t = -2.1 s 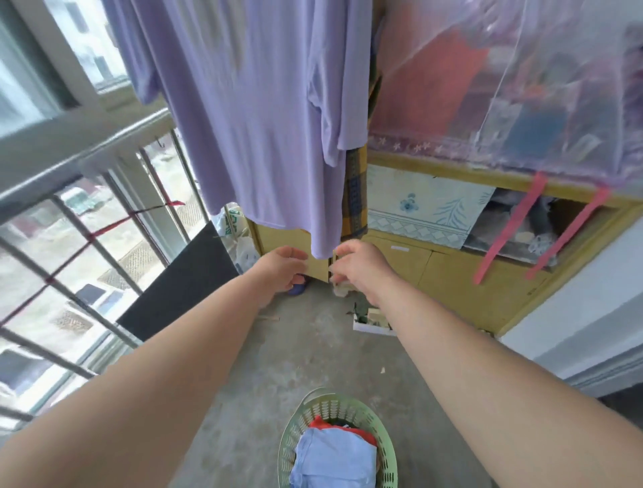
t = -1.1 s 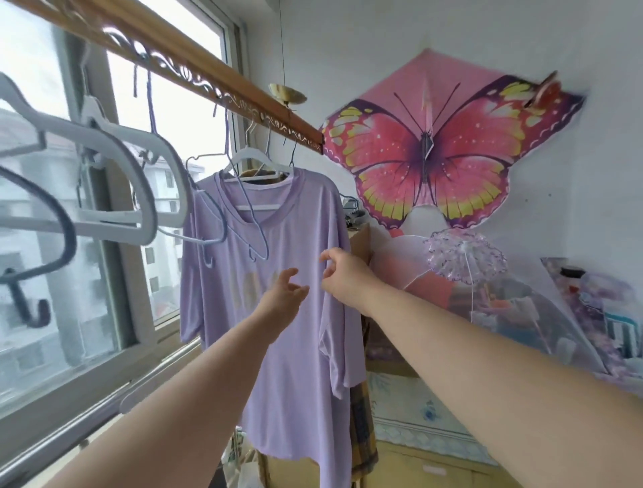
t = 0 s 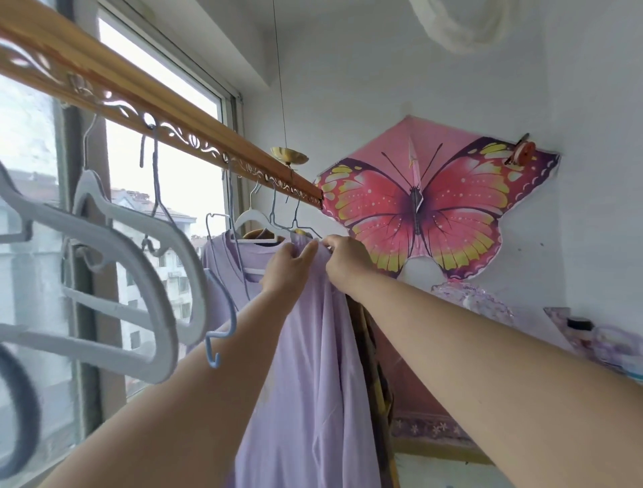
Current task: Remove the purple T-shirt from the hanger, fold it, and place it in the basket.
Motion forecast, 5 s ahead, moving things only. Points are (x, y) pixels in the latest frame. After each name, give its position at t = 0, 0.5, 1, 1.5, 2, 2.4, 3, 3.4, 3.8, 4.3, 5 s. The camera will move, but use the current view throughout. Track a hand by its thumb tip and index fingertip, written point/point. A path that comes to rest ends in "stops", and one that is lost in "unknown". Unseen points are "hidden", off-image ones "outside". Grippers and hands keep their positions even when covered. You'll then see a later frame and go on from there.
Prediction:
purple T-shirt: (306, 367) (303, 389) (313, 444) outside outside outside outside outside outside outside outside
left hand: (315, 238)/(304, 260) (339, 256)/(330, 262) (350, 312)/(341, 323) (340, 367)/(339, 371) (362, 407)/(378, 413) (368, 423)/(374, 423) (359, 446)/(365, 443) (369, 460)/(367, 437) (370, 467)/(373, 440) (360, 473)/(362, 436) outside
right hand: (335, 257)/(322, 243) (347, 280)/(329, 267) (331, 274)/(333, 249) (346, 355)/(334, 348) (398, 441)/(390, 435) (397, 468)/(398, 463) (374, 464)/(378, 468) (378, 487)/outside outside/(378, 476) (376, 453)/(380, 469) (447, 385)/(432, 386)

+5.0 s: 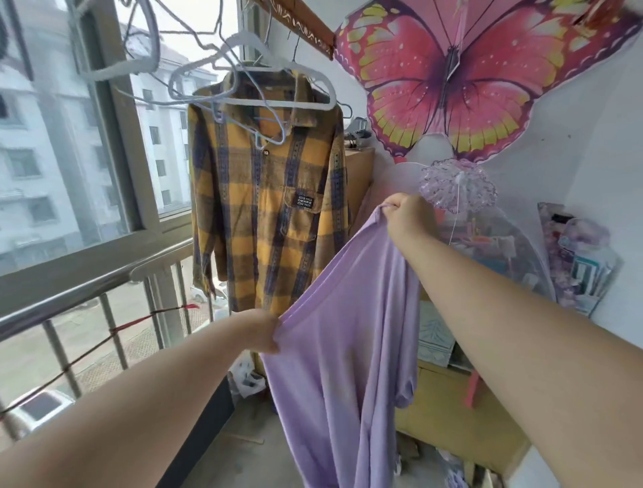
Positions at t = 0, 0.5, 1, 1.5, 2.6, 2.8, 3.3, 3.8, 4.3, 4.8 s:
purple T-shirt: (347, 352) (328, 362) (324, 365) (320, 378) (312, 391) (303, 403) (309, 409) (314, 412) (342, 410) (335, 387)
left hand: (279, 349)/(275, 333) (259, 309)/(263, 302) (228, 297)/(226, 297) (237, 310)/(239, 312) (296, 268)/(289, 294) (320, 276)/(316, 297) (317, 326)/(323, 321) (315, 324)/(326, 321) (305, 369)/(305, 358) (300, 375)/(288, 348)
right hand: (391, 204)/(381, 206) (399, 229)/(393, 236) (397, 232)/(388, 237) (397, 243)/(387, 246) (370, 282)/(368, 285) (323, 279)/(326, 296) (328, 327)/(302, 318) (307, 335)/(307, 316) (309, 308)/(328, 316) (319, 284)/(334, 291)

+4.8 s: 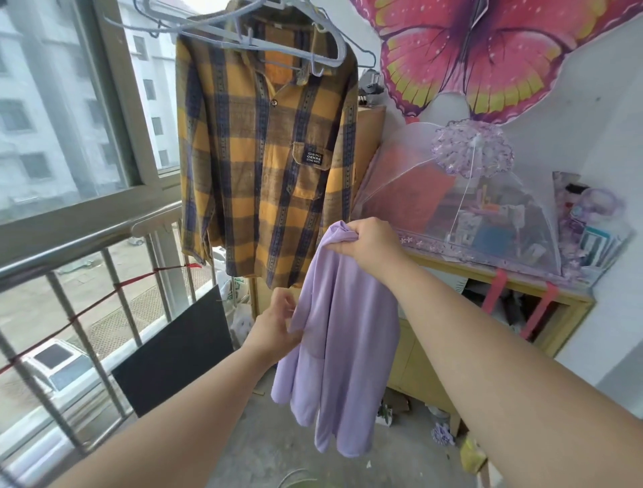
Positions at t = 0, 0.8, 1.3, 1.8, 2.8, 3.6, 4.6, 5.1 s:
purple T-shirt: (340, 342) (341, 350) (312, 337) (309, 318) (320, 333) (313, 311) (314, 318) (301, 319)
left hand: (305, 331)/(294, 304) (300, 327)/(297, 328) (258, 264)/(259, 268) (229, 243)/(242, 245) (317, 292)/(322, 306) (312, 281)/(309, 265) (333, 254)/(344, 258) (319, 208)/(326, 211)
right hand: (328, 241)/(342, 249) (343, 235)/(352, 246) (363, 232)/(376, 239) (353, 218)/(374, 237) (288, 211)/(295, 218) (308, 190)/(320, 189) (314, 156)/(311, 169) (312, 316)/(293, 293)

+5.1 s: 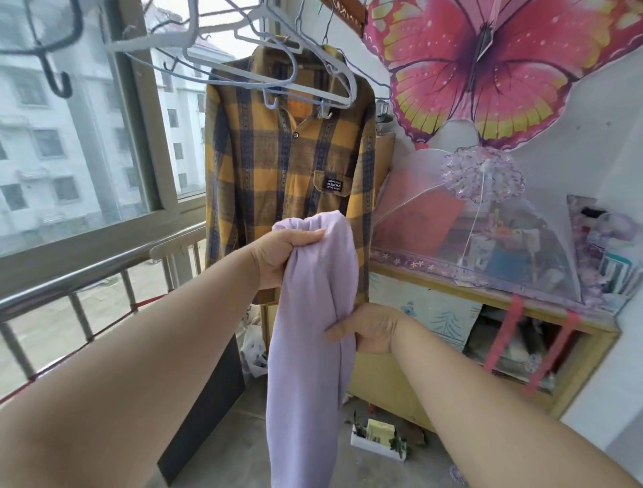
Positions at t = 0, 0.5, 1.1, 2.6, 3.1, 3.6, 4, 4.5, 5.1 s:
purple T-shirt: (309, 347) (311, 372) (303, 350) (336, 329) (336, 355) (336, 380) (329, 404) (331, 414) (327, 411)
left hand: (328, 238)/(336, 240) (313, 264)/(310, 289) (306, 295)/(310, 302) (315, 311)/(335, 319) unknown
right hand: (320, 345)/(302, 320) (314, 297)/(299, 283) (318, 245)/(315, 248) (354, 306)/(343, 304) unknown

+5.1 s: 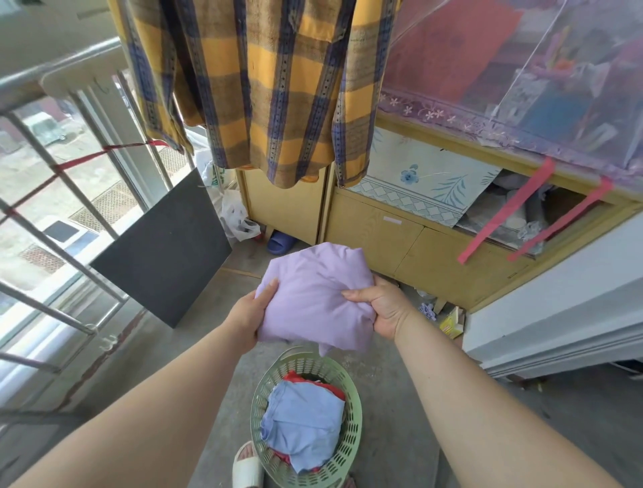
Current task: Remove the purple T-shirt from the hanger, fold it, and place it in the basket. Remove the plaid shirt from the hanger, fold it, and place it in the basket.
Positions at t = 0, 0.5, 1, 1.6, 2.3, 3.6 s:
purple T-shirt: (318, 298) (299, 280) (308, 298) (318, 359) (304, 418) hidden
left hand: (279, 281)/(281, 294) (273, 298)/(275, 308) (246, 264)/(285, 279) (291, 360)/(284, 335) (292, 360)/(272, 342) (272, 13)/(270, 1)
right hand: (339, 299)/(340, 274) (306, 270)/(302, 248) (339, 285)/(340, 255) (355, 357)/(353, 350) (347, 371)/(356, 357) (325, 65)/(334, 29)

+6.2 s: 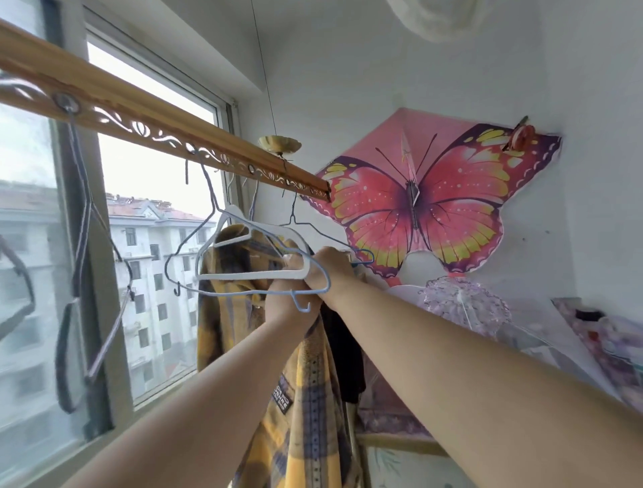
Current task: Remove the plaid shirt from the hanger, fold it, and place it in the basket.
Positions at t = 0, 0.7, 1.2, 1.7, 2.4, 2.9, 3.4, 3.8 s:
yellow and navy plaid shirt: (291, 377) (289, 414) (298, 420) (310, 420) (309, 393) (314, 434) (330, 467) outside
left hand: (305, 297)/(295, 306) (311, 323)/(308, 291) (308, 278)/(304, 256) (271, 245)/(264, 215) (261, 270)/(264, 259) (265, 282)/(254, 276) (285, 349)/(267, 329) (252, 464)/(260, 462)
right hand: (293, 255)/(305, 274) (299, 294)/(297, 291) (303, 304)/(300, 303) (308, 316)/(313, 314) (311, 293)/(311, 281) (300, 328)/(297, 324) (314, 341)/(308, 333) (338, 370)/(326, 360)

